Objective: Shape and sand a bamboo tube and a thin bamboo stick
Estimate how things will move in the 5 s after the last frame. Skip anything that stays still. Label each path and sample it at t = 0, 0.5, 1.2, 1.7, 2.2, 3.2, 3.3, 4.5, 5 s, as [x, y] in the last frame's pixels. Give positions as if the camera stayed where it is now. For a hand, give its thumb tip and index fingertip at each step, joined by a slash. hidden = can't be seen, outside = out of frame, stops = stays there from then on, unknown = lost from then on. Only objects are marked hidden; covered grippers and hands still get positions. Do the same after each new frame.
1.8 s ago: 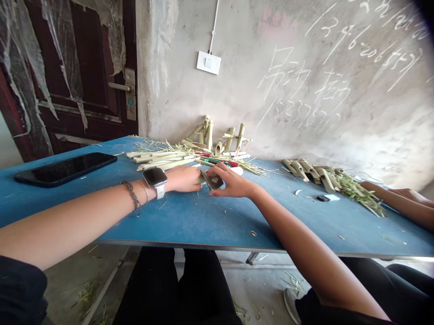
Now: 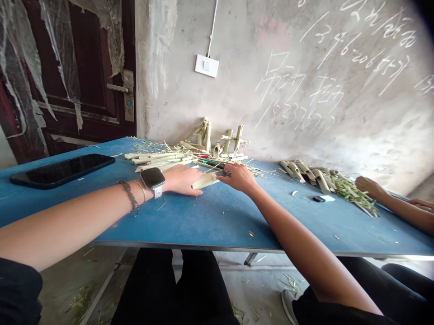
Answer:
folded gray sandpaper: [223, 172] [224, 173] [213, 179] [216, 177] [218, 175] stops
right hand: [218, 178]/[223, 174] [218, 178]/[223, 174] [206, 186]/[208, 178] [209, 184]/[211, 176] [212, 182]/[215, 173] [211, 184]/[214, 173] [215, 181]/[219, 172] [215, 178]/[220, 172] [213, 182]/[216, 173]

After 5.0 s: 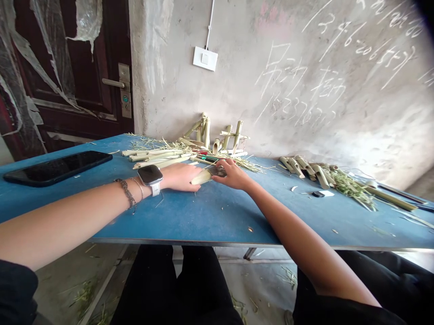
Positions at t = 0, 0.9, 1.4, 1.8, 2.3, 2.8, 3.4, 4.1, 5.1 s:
right hand: [212, 178]/[215, 169] [212, 179]/[210, 171] [212, 179]/[208, 172] [210, 181]/[205, 174] [213, 177]/[209, 172] [214, 176]/[211, 171] [216, 176]/[213, 170] [213, 182]/[206, 175] [215, 178]/[211, 172]

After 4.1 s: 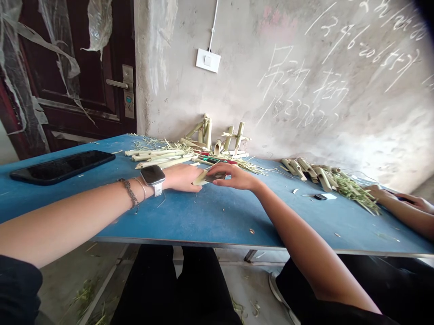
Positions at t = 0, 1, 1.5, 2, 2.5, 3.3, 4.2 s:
folded gray sandpaper: [216, 176] [221, 172] [222, 172] [221, 173] [218, 173] [226, 170] [216, 178]
right hand: [215, 183]/[207, 176] [216, 178]/[212, 173] [217, 178]/[212, 173] [217, 178]/[211, 173] [214, 180]/[208, 174] [220, 176]/[217, 171] [213, 186]/[205, 178]

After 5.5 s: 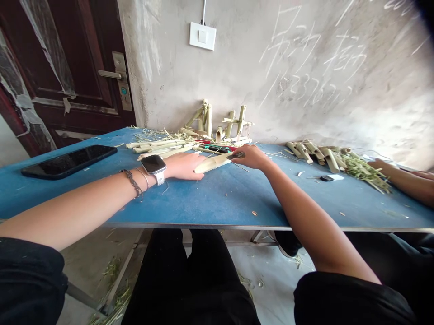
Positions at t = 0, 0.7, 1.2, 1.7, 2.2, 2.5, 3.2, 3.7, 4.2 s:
thick pale bamboo tube: [214, 162] [208, 142] [215, 128] [196, 137] [188, 137] [189, 137] stops
folded gray sandpaper: [237, 155] [240, 149] [241, 143] [234, 92] [204, 139] [205, 136] [189, 140] [193, 126] [195, 127]
left hand: [203, 175]/[203, 167] [194, 138]/[192, 124] [224, 84]/[219, 62] [208, 58]/[204, 84] [187, 52]/[180, 80] [191, 51]/[185, 80] [199, 51]/[192, 82] [199, 50]/[191, 82] [200, 53]/[192, 81]
right hand: [232, 159]/[231, 155] [235, 152]/[236, 150] [236, 140]/[231, 141] [238, 97]/[232, 87] [202, 147]/[194, 131] [205, 151]/[195, 137] [197, 157]/[181, 143] [203, 144]/[184, 129] [207, 144]/[187, 131]

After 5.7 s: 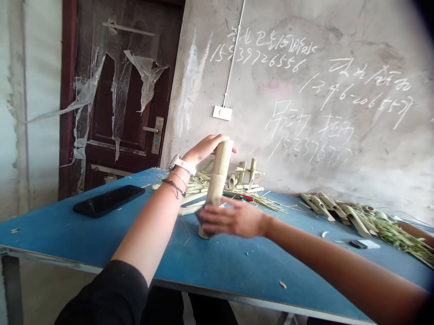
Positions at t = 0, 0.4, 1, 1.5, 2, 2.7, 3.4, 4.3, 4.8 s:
thick pale bamboo tube: [216, 187] [214, 189] [212, 187] [212, 186] [211, 189] [208, 187] [210, 187] [224, 187] [226, 178]
folded gray sandpaper: [205, 221] [216, 170] [211, 192] [212, 192] [217, 173] [204, 225] [212, 177] [250, 197] [248, 197]
left hand: [229, 137]/[234, 152] [228, 138]/[228, 150] [224, 138]/[231, 142] [221, 138]/[231, 142] [219, 137]/[231, 140] [218, 138]/[232, 143] [218, 137]/[231, 143] [217, 111]/[227, 107] [210, 110]/[225, 114]
right hand: [222, 218]/[204, 217] [227, 184]/[210, 177] [224, 201]/[207, 199] [227, 201]/[208, 199] [228, 188]/[210, 183] [220, 227]/[203, 230] [223, 204]/[204, 201] [255, 196]/[248, 195] [253, 200]/[246, 200]

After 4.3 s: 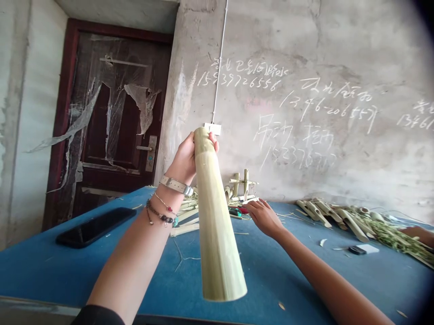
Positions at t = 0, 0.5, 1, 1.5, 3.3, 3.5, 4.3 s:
thick pale bamboo tube: [214, 203] [216, 193] [218, 198] [195, 202] [198, 258] [199, 257] [194, 256]
folded gray sandpaper: [244, 209] [242, 210] [240, 227] [240, 228] stops
left hand: [202, 132]/[209, 129] [196, 131]/[210, 134] [225, 157]/[220, 156] [184, 189]/[183, 182] unknown
right hand: [249, 208]/[242, 208] [247, 213]/[241, 213] [240, 229]/[234, 227] [240, 232]/[235, 228] [208, 271]/[208, 263] [208, 270]/[207, 262] [209, 270]/[205, 257]

